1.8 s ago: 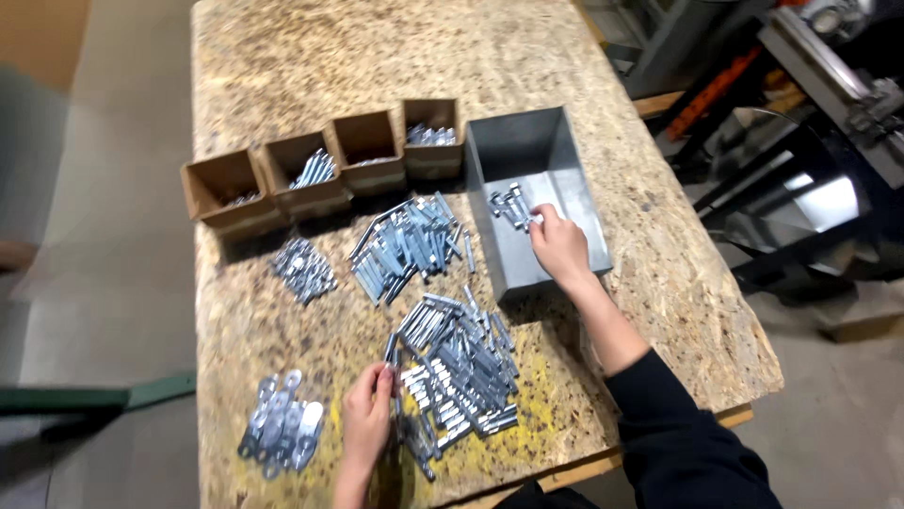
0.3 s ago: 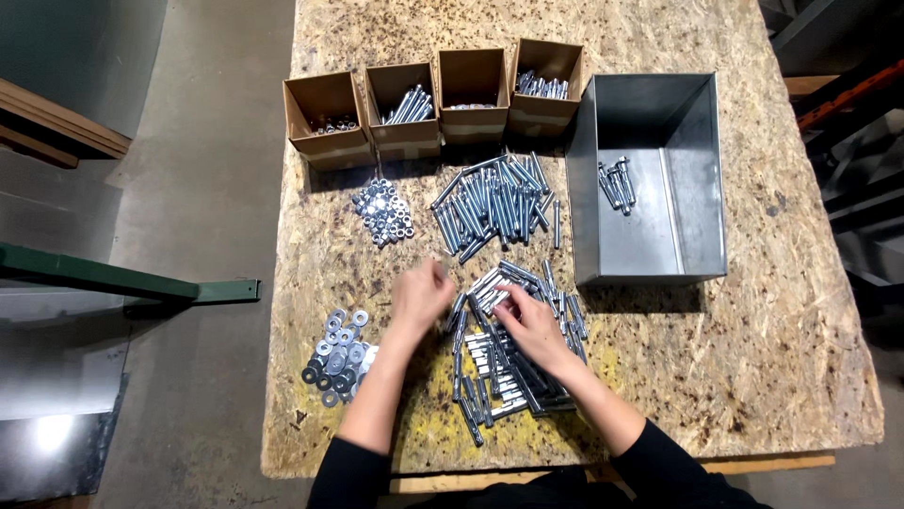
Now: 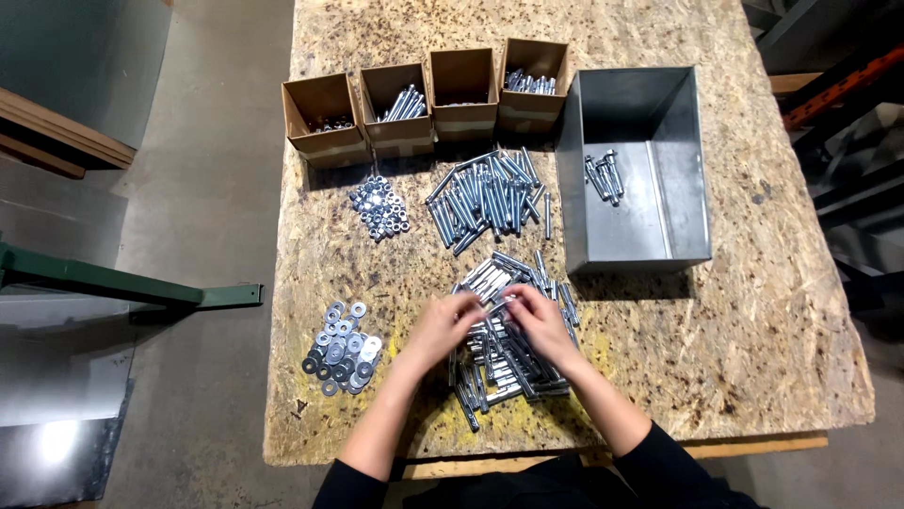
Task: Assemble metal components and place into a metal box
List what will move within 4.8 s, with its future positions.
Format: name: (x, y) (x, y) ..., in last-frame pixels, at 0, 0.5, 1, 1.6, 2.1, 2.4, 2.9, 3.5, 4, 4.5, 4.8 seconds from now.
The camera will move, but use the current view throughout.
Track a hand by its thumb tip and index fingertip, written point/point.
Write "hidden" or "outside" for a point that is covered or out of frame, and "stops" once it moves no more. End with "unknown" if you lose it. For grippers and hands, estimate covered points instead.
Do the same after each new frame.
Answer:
long steel bolt: (494, 305) (538, 323) (519, 317) (468, 357) (472, 344) (487, 339) (488, 341) (494, 319) (498, 296) (494, 300) (487, 316)
metal sleeve: hidden (462, 290) (464, 328) (462, 360) (467, 346) (483, 340) (484, 341) (490, 319) (494, 296) (489, 300) (484, 316)
flat washer: hidden hidden hidden hidden hidden (368, 338) (456, 351) (470, 318) (477, 297) (472, 302) (463, 318)
hex nut: hidden hidden hidden hidden hidden hidden hidden hidden hidden (421, 289) (450, 327)
left hand: (482, 321)/(486, 310) (474, 294)/(459, 299) (467, 340)/(467, 324) (465, 375)/(464, 358) (376, 350)/(363, 338) (380, 345)/(368, 339) (455, 365)/(456, 351) (397, 299)/(398, 285) (383, 242)/(374, 233) (424, 290)/(417, 283) (460, 338)/(450, 322)
right hand: (507, 304)/(498, 297) (564, 318)/(555, 311) (552, 314)/(543, 306) (484, 348)/(471, 340) (494, 341)/(482, 333) (511, 338)/(500, 329) (514, 344)/(504, 331) (520, 323)/(511, 311) (523, 296)/(514, 287) (518, 302)/(508, 291) (513, 315)/(504, 304)

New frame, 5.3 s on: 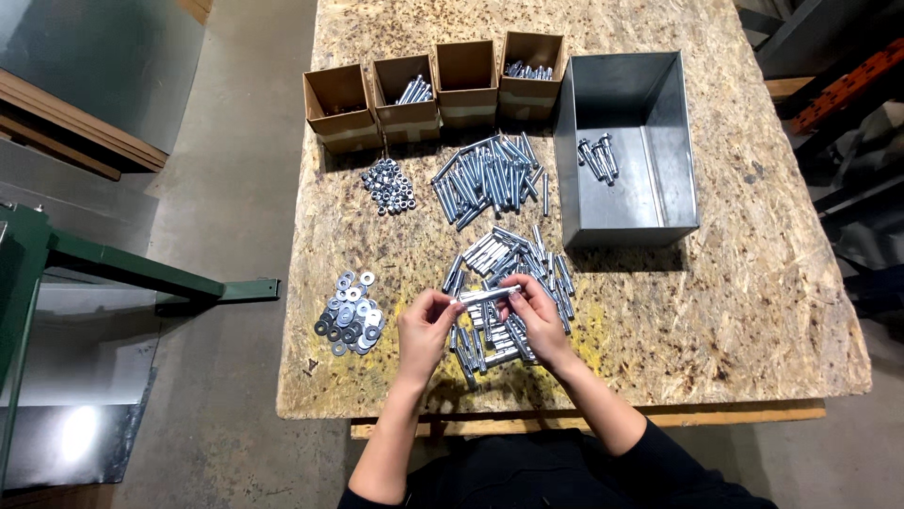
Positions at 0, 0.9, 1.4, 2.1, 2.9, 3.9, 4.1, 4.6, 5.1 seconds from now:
long steel bolt: (489, 294) (493, 293) (492, 293) (491, 290) (490, 295) (514, 291) (525, 288) (626, 179) (624, 168)
metal sleeve: (486, 294) (490, 293) (489, 293) (488, 290) (487, 295) (514, 291) (525, 288) (626, 179) (624, 168)
flat washer: (465, 298) (470, 299) (467, 297) (466, 291) (465, 297) hidden hidden (631, 161) (627, 150)
hex nut: (459, 300) (466, 299) (462, 298) (460, 292) (461, 297) hidden hidden (630, 158) (627, 147)
left hand: (466, 307)/(460, 304) (466, 305)/(465, 294) (458, 299)/(463, 295) (460, 298)/(456, 273) (452, 292)/(464, 311) (486, 292)/(485, 308) (505, 275)/(499, 293) (507, 261)/(513, 273) (473, 260)/(480, 272)
right hand: (512, 293)/(502, 284) (515, 292)/(507, 283) (515, 293)/(504, 284) (515, 291)/(507, 281) (514, 294)/(505, 284) (540, 289)/(531, 294) (545, 300)/(535, 294) (623, 191)/(625, 195) (633, 173)/(631, 174)

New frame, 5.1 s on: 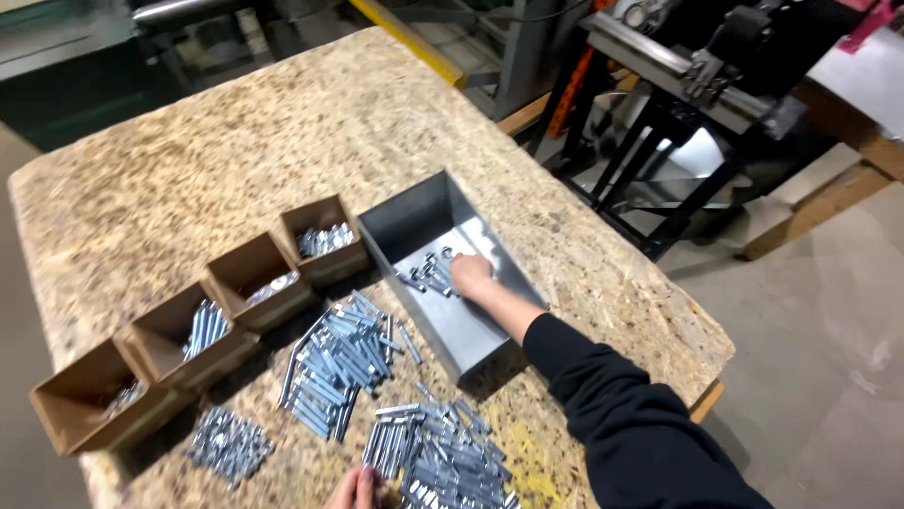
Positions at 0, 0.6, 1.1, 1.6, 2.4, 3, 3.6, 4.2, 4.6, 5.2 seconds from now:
long steel bolt: hidden hidden hidden hidden hidden (375, 419) (433, 451) outside outside outside
left hand: (366, 467)/(382, 472) (350, 503)/(364, 508) outside outside outside (359, 490)/(344, 489) outside outside outside outside
right hand: (464, 267)/(463, 265) (454, 280)/(452, 269) (375, 396)/(375, 401) (289, 398)/(283, 392) (259, 375)/(253, 389) (389, 409)/(382, 400) (462, 448)/(455, 437) (473, 503)/(465, 489) outside outside/(403, 508)

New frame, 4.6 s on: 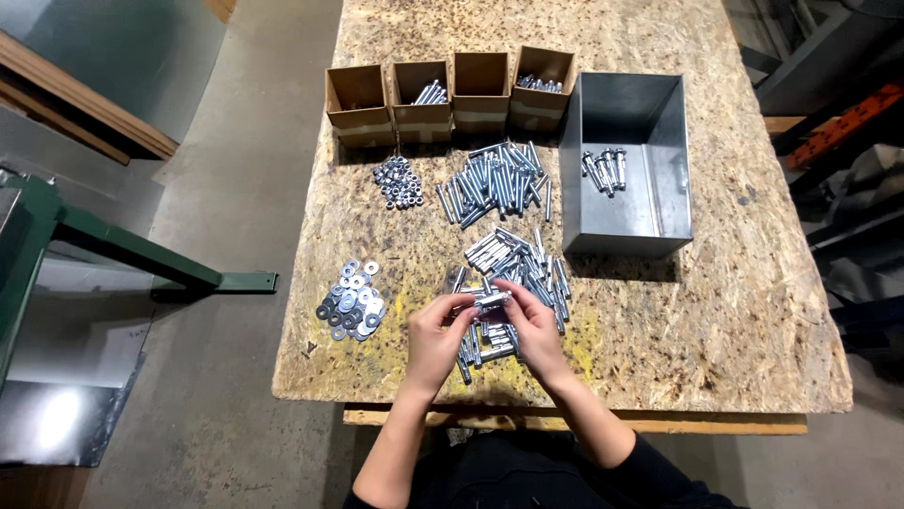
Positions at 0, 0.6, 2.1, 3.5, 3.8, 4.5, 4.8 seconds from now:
long steel bolt: (493, 298) (481, 297) (479, 242) (495, 280) (499, 285) stops
metal sleeve: (487, 300) (477, 298) (476, 242) (492, 280) (497, 285) stops
flat washer: hidden hidden (462, 241) (469, 281) (473, 285) stops
left hand: (475, 310)/(475, 300) (360, 287)/(347, 285) (407, 220)/(406, 213) (466, 286)/(463, 273) (472, 298)/(474, 285) (470, 295)/(474, 286) (464, 284)/(468, 306)
right hand: (505, 299)/(492, 285) (501, 291)/(493, 284) (499, 245)/(497, 239) (517, 281)/(513, 271) (522, 287)/(515, 281) stops

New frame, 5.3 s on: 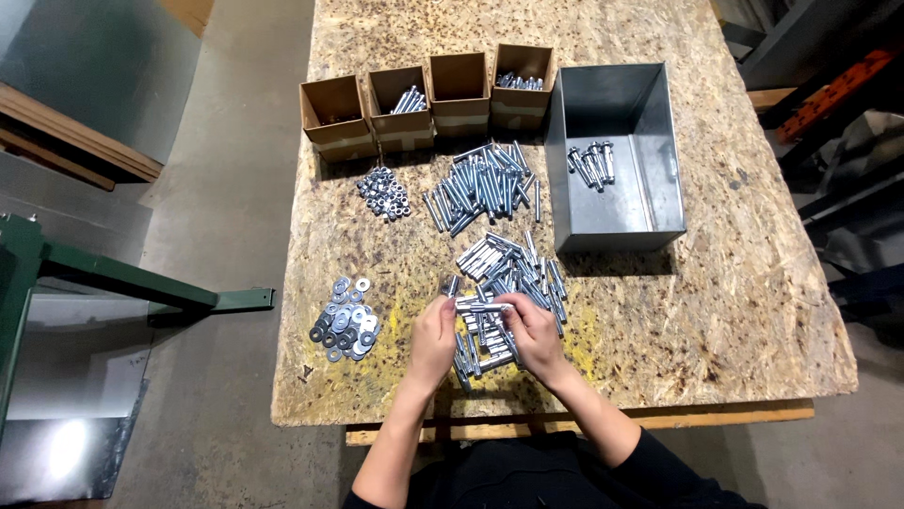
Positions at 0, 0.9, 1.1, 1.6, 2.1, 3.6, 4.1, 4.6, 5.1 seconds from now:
long steel bolt: (484, 307) (510, 299) (589, 224) (622, 171) (616, 173) stops
metal sleeve: (484, 307) (510, 299) (589, 225) (621, 172) (615, 174) stops
flat washer: (460, 305) (568, 223) (592, 204) (622, 160) stops
hex nut: (456, 305) (567, 220) (593, 200) (622, 157) stops
long steel bolt: hidden hidden hidden hidden hidden (445, 238) (509, 288) (504, 327) (510, 330)
metal sleeve: hidden hidden hidden hidden hidden (446, 295) (447, 294) (462, 348) (463, 346)
left hand: (451, 305)/(459, 325) (492, 286)/(491, 293) (478, 274)/(483, 285) (467, 267)/(472, 275) (468, 269)/(474, 278) (449, 309)/(439, 303) (445, 312)/(438, 310) (451, 363)/(449, 349) (450, 355)/(449, 345)
right hand: (504, 308)/(493, 301) (521, 325)/(509, 327) (582, 249)/(580, 243) (622, 187)/(623, 187) (620, 182)/(617, 184) (443, 225)/(440, 210) (514, 288)/(520, 269) (521, 328)/(530, 311) (527, 332)/(531, 315)

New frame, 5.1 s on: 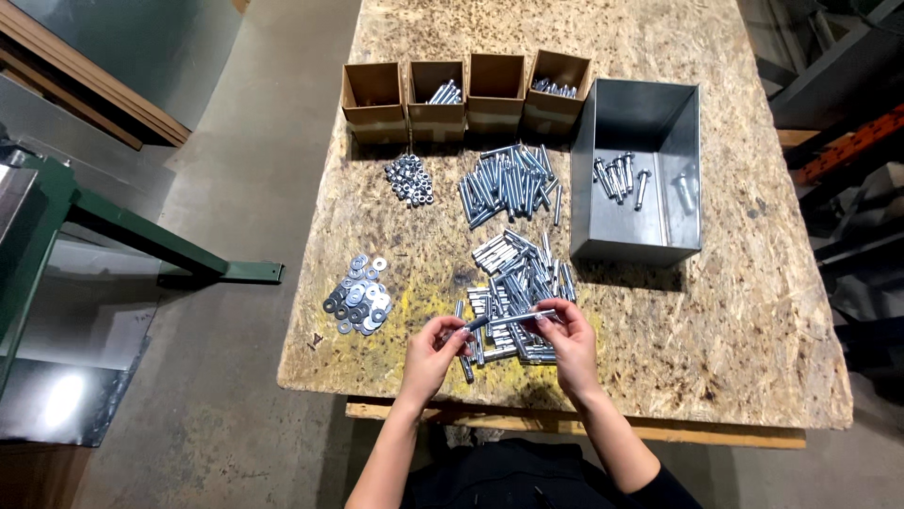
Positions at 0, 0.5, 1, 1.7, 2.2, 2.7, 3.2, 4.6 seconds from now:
long steel bolt: (523, 317) (525, 304) (482, 296) (482, 290) (487, 291) (495, 276) (496, 264) (496, 302)
metal sleeve: (476, 325) (471, 315) (474, 298) (478, 290) (483, 290) (492, 275) (494, 264) (493, 302)
flat washer: hidden hidden hidden (379, 264) (452, 273) (473, 270) (478, 260) (471, 302)
left hand: (463, 332)/(463, 323) (457, 320)/(461, 315) (483, 303)/(484, 291) (383, 270)/(372, 262) (448, 277)/(449, 268) (465, 275)/(467, 260) (413, 209)/(399, 201) (471, 309)/(469, 299)
right hand: (539, 320)/(544, 305) (545, 306)/(543, 295) (497, 297)/(487, 279) (502, 292)/(491, 287) (507, 296)/(497, 289) (513, 281)/(505, 272) (515, 268)/(508, 260) (515, 305)/(506, 297)

